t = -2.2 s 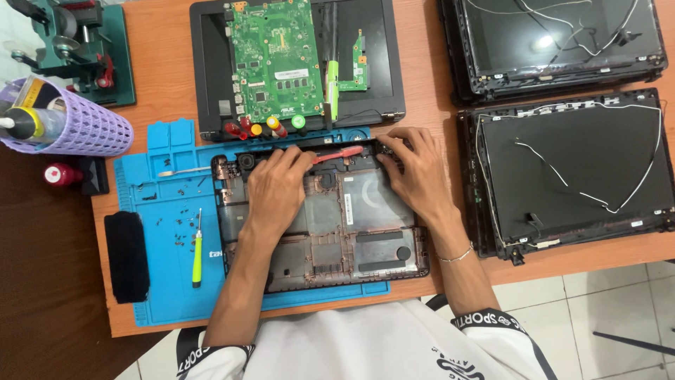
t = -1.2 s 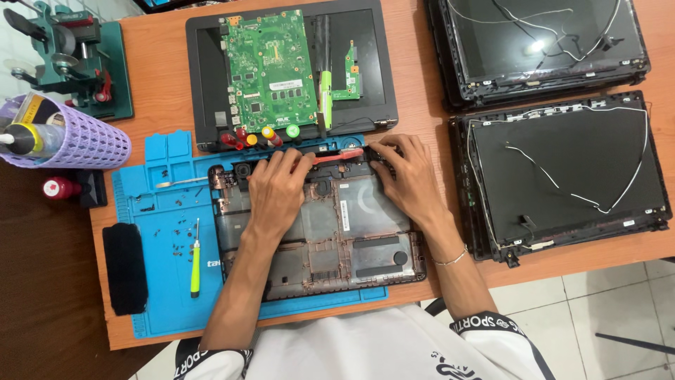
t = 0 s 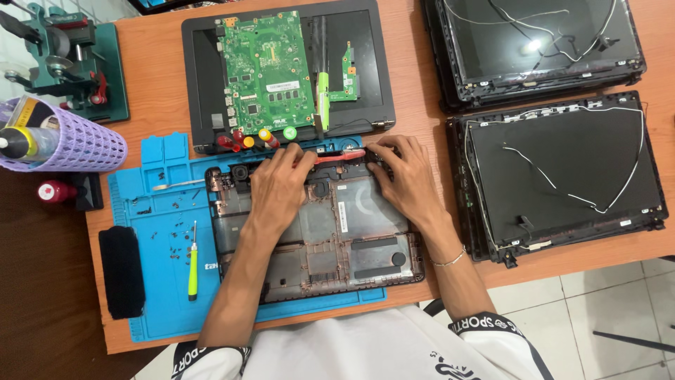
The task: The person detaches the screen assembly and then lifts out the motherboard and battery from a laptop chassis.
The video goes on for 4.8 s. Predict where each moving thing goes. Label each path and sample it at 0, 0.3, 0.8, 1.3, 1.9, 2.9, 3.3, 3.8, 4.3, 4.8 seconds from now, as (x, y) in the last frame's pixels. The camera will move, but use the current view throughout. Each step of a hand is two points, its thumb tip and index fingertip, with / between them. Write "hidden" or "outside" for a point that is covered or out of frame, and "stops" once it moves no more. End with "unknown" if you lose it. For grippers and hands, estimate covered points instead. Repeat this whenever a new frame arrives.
pink toothbrush: (320, 160) (311, 162) (310, 165) (315, 164) (313, 167) (316, 164) (315, 164) (304, 170) (287, 166) (292, 172)
left hand: (296, 172)/(311, 156) (287, 172)/(299, 160) (290, 173)/(301, 161) (292, 172)/(304, 161) (291, 176)/(303, 166) (295, 173)/(308, 162) (293, 175)/(307, 162) (282, 174)/(293, 164) (266, 175)/(277, 165) (270, 182)/(282, 170)

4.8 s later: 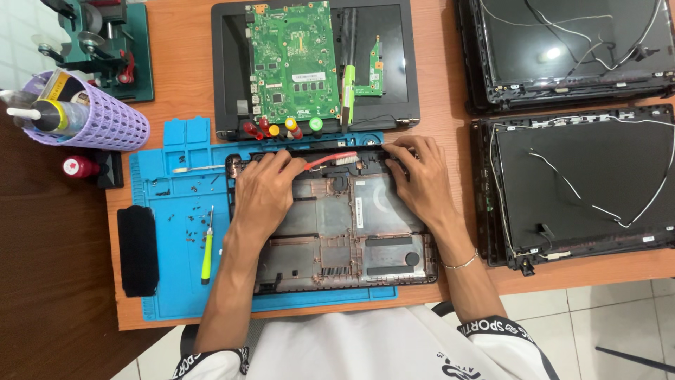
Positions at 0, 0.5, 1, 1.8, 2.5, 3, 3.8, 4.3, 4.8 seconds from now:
pink toothbrush: (310, 165) (323, 160) (326, 159) (326, 160) (337, 163) (320, 161) (331, 154) (339, 159) (309, 162)
left hand: (287, 173)/(300, 162) (297, 166)/(313, 156) (301, 168)/(316, 156) (303, 170)/(318, 158) (311, 172)/(327, 160) (299, 168)/(310, 160) (310, 163)/(318, 156) (315, 167)/(329, 153) (295, 168)/(300, 162)

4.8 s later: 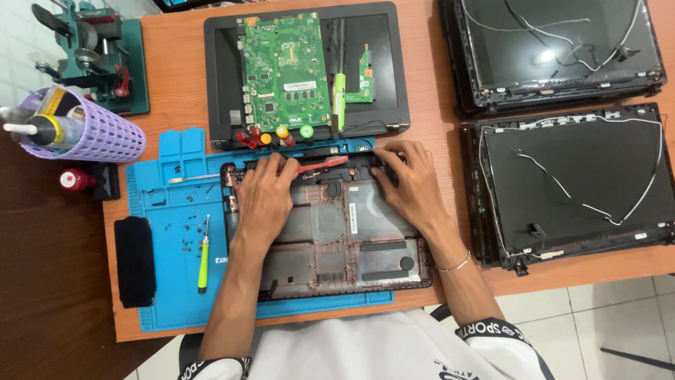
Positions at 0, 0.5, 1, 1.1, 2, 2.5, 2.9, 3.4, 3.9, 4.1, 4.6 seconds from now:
pink toothbrush: (303, 168) (291, 173) (285, 174) (293, 177) (293, 172) (287, 175) (276, 177) (276, 172) (283, 178) (276, 174) (280, 178)
left hand: (289, 174)/(293, 168) (281, 179)/(282, 175) (276, 179)/(276, 177) (282, 180)/(283, 175) (278, 179)/(284, 172) (270, 181)/(277, 173) (264, 184)/(269, 176) (261, 180)/(267, 174) (264, 185)/(274, 177) (255, 186)/(267, 175) (262, 184)/(272, 175)
right hand: (375, 171)/(377, 151) (363, 176)/(358, 152) (350, 179)/(350, 152) stops

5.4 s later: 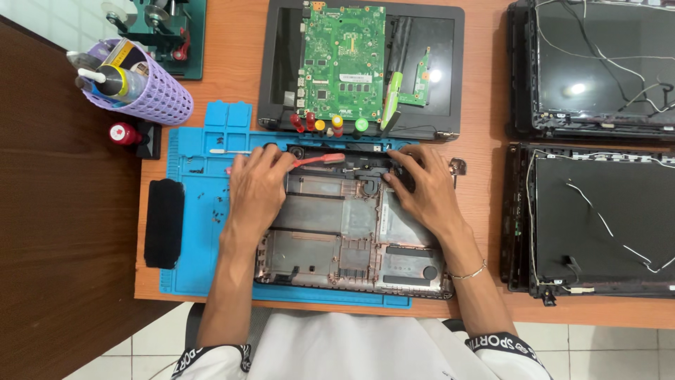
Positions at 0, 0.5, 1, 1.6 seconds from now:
left hand: (283, 168)/(294, 159) (282, 173)/(294, 164) (268, 174)/(278, 166) (269, 170)/(281, 163)
right hand: (387, 177)/(391, 153) (381, 185)/(382, 157) (363, 184)/(363, 161) (361, 182)/(362, 166)

